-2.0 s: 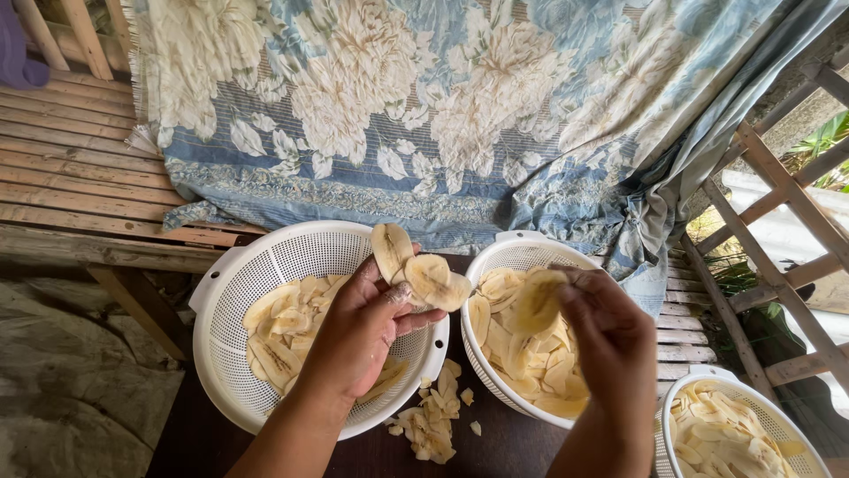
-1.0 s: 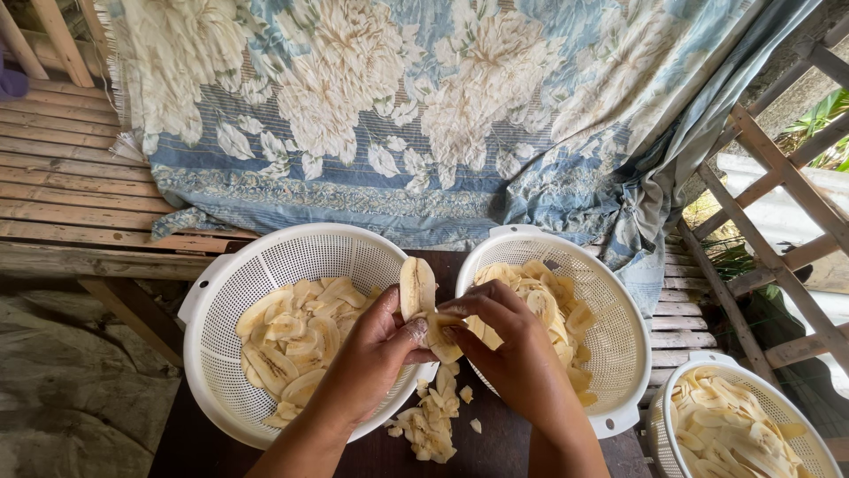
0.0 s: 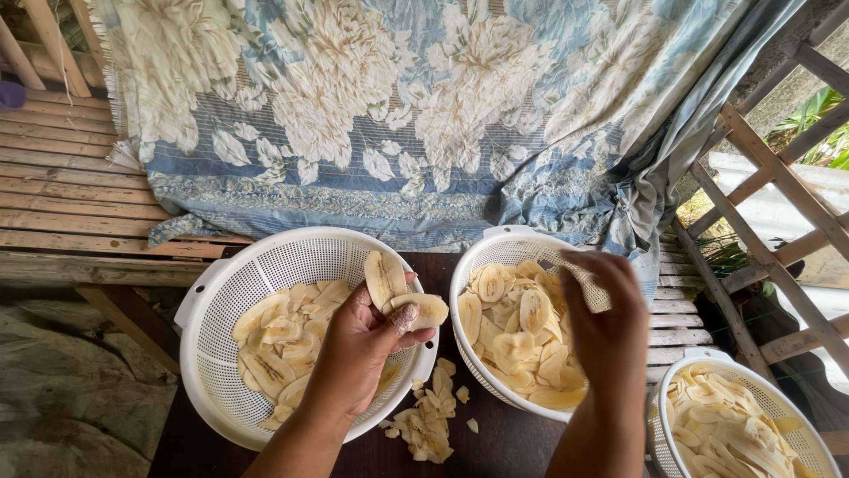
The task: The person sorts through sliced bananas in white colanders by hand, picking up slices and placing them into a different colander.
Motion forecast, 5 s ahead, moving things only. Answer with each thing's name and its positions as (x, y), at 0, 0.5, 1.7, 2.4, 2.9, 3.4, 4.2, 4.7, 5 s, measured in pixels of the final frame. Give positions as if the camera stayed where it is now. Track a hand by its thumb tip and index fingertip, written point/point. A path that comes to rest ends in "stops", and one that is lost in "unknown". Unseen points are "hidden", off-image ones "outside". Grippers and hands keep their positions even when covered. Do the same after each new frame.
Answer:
small bunch of banana slices: hidden hidden hidden hidden hidden hidden (414, 290) (421, 300) (448, 314)
left hand: (412, 306)/(416, 279) (421, 320)/(420, 288) (418, 333)/(436, 310) (280, 292)/(285, 289) (286, 290)/(294, 286) (273, 293)/(282, 289) (400, 272)/(403, 266) (397, 294)/(400, 282) (420, 312)/(422, 295)
right hand: (557, 278)/(562, 261) (471, 324)/(472, 305) (502, 302)/(507, 279) (569, 276)/(572, 255) (548, 283)/(552, 260) (535, 293)/(535, 266) (438, 306)/(443, 264) (545, 287)/(541, 269) (488, 311)/(486, 281)

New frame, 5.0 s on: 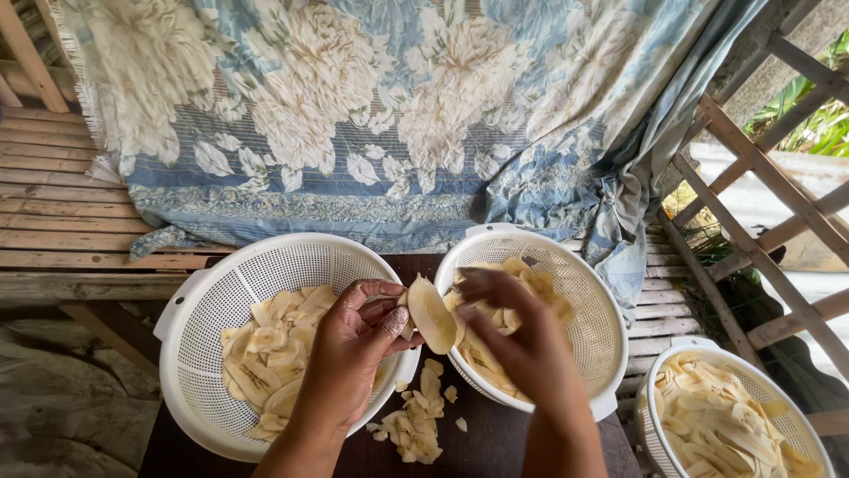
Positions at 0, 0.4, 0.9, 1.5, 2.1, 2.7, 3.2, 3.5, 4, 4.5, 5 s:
small bunch of banana slices: (428, 313) (413, 297) (433, 319) hidden hidden hidden hidden hidden hidden hidden hidden
banana slice: hidden hidden hidden hidden hidden (338, 303) (500, 271) (533, 295) hidden hidden hidden
left hand: (400, 313)/(402, 296) (402, 309)/(402, 289) (418, 324)/(420, 286) (465, 333)/(472, 290) (252, 342)/(262, 312) (328, 287)/(339, 291) (355, 267)/(361, 259) (298, 302)/(308, 292) (296, 316)/(296, 308) (297, 309)/(299, 300) (299, 307)/(298, 302)
right hand: (467, 309)/(464, 280) (500, 296)/(501, 265) (453, 326)/(444, 301) (540, 283)/(539, 272) (541, 280)/(540, 261) (424, 328)/(423, 290) (521, 277)/(514, 260) (546, 279)/(541, 264) (540, 276)/(543, 250) (477, 311)/(472, 283) (483, 311)/(479, 282)

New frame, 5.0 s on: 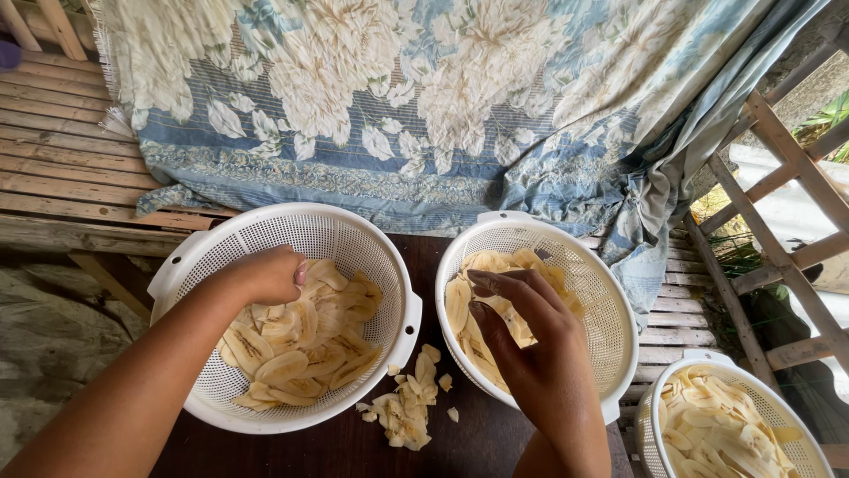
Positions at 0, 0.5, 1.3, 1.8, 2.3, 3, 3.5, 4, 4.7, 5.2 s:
handful of banana slices: hidden hidden hidden hidden hidden hidden hidden (329, 307) (322, 227) (346, 262)
left hand: (294, 287)/(294, 281) (334, 291)/(345, 267) (337, 290)/(345, 277) (345, 293)/(343, 281) (328, 313)/(341, 288) (319, 315)/(333, 303) (315, 309)/(326, 310) (316, 311)/(342, 307) (310, 225)/(328, 212) (275, 239)/(331, 215)
right hand: (479, 312)/(478, 279) (475, 318)/(480, 286) (469, 316)/(469, 279) (477, 315)/(477, 281) (479, 314)/(478, 279) (468, 311)/(468, 277) (471, 312)/(470, 280) (470, 315)/(467, 280) (414, 317)/(417, 276) (394, 305)/(395, 254)

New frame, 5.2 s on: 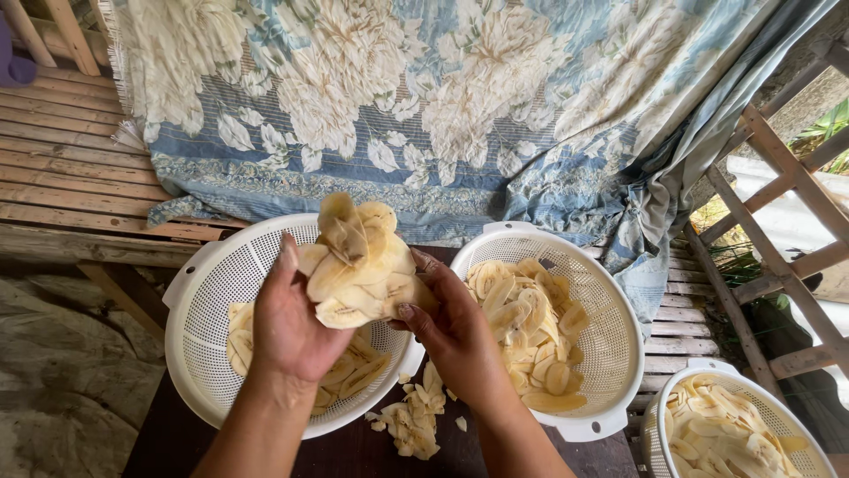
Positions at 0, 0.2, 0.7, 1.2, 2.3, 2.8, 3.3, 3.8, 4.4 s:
handful of banana slices: (361, 266) (365, 277) (397, 307) (386, 309) (402, 319) (414, 367) (401, 330) (396, 326) (391, 343)
left hand: (295, 242)/(346, 221) (345, 288)/(365, 240) (382, 318)/(406, 280) (365, 318)/(391, 261) (387, 328)/(407, 276) (401, 358)/(438, 307) (371, 299)/(405, 284) (369, 317)/(398, 290) (366, 321)/(397, 301)
right hand: (406, 308)/(407, 259) (431, 300)/(439, 259) (426, 314)/(420, 289) (466, 400)/(460, 394) (531, 278)/(535, 274) (456, 296)/(449, 288) (577, 258)/(575, 246) (447, 305)/(434, 288) (429, 311)/(417, 289)

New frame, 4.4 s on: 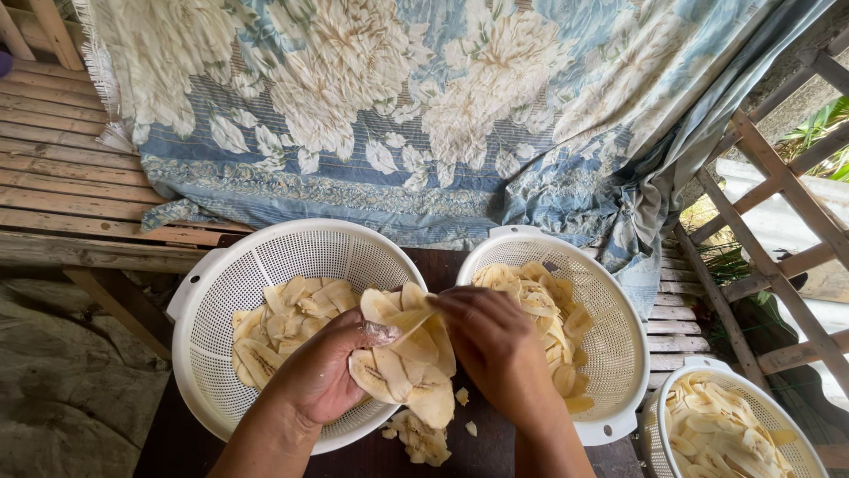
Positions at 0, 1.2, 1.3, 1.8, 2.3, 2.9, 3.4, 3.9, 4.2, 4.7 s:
handful of banana slices: (406, 352) (399, 321) (404, 325) (413, 340) (411, 329) (404, 314) (408, 312) (427, 322) (425, 329) (408, 309)
left hand: (381, 331)/(409, 309) (394, 341)/(411, 301) (395, 340)/(410, 300) (408, 340)/(419, 304) (388, 337)/(397, 284) (382, 334)/(388, 278) (385, 340)/(394, 276) (413, 369)/(424, 275) (409, 360)/(420, 278) (378, 319)/(383, 278)
right hand: (446, 319)/(434, 298) (423, 356)/(409, 314) (432, 349)/(415, 306) (432, 341)/(425, 309) (558, 277)/(554, 269) (470, 311)/(471, 294) (520, 306)/(522, 288) (421, 342)/(432, 308) (432, 355)/(438, 340) (581, 316)/(590, 291)

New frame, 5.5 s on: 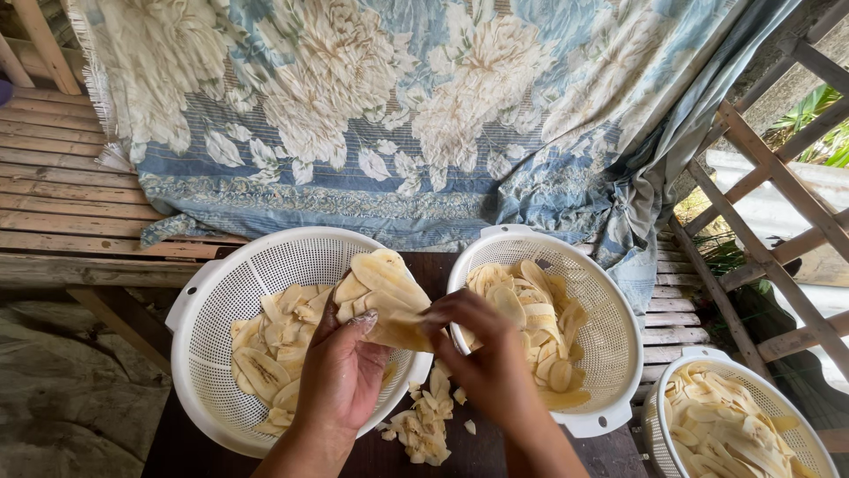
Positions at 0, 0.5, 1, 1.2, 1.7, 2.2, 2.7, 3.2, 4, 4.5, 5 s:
handful of banana slices: (385, 300) (391, 305) (397, 304) (396, 305) (404, 314) (420, 337) (410, 322) (387, 310) (434, 350) (443, 367) (435, 354)
long banana slice: hidden hidden hidden hidden hidden hidden hidden hidden (501, 322) (468, 323) (578, 289)
left hand: (365, 317)/(365, 278) (374, 332)/(363, 268) (385, 334)/(373, 270) (382, 334)/(372, 269) (387, 322)/(385, 280) (409, 339)/(418, 297) (386, 342)/(394, 282) (368, 336)/(358, 267) (417, 345)/(415, 286) (429, 340)/(439, 340) (418, 336)/(431, 324)
right hand: (431, 334)/(424, 326) (545, 299)/(544, 287) (409, 346)/(426, 330) (433, 346)/(437, 333) (565, 299)/(578, 276) (432, 330)/(442, 315) (560, 302)/(578, 277) (450, 344)/(445, 304) (547, 307)/(547, 284) (511, 309)/(508, 289) (614, 268)/(622, 264)

